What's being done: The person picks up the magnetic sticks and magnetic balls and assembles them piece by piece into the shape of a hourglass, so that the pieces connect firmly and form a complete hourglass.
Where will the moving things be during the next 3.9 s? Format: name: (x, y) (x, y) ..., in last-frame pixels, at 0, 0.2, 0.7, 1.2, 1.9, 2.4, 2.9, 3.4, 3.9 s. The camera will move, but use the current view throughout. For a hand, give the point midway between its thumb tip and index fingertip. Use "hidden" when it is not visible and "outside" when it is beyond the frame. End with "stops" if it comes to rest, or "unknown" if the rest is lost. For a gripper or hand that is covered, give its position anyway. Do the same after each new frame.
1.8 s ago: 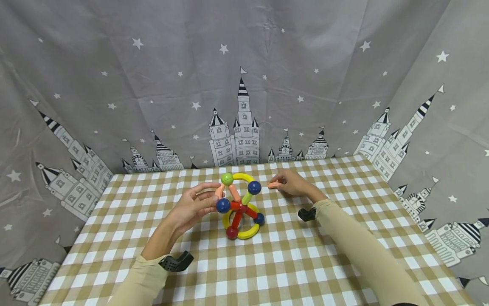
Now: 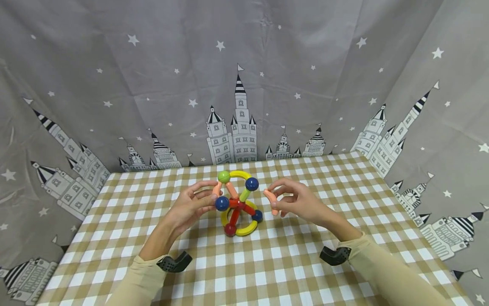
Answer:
peach curved magnetic stick: (273, 201) (269, 202) (264, 199) (257, 203) (246, 201) stops
right hand: (260, 196) (256, 197) (252, 195) (247, 198) (239, 196) (239, 196) (242, 194) (244, 195) (247, 194)

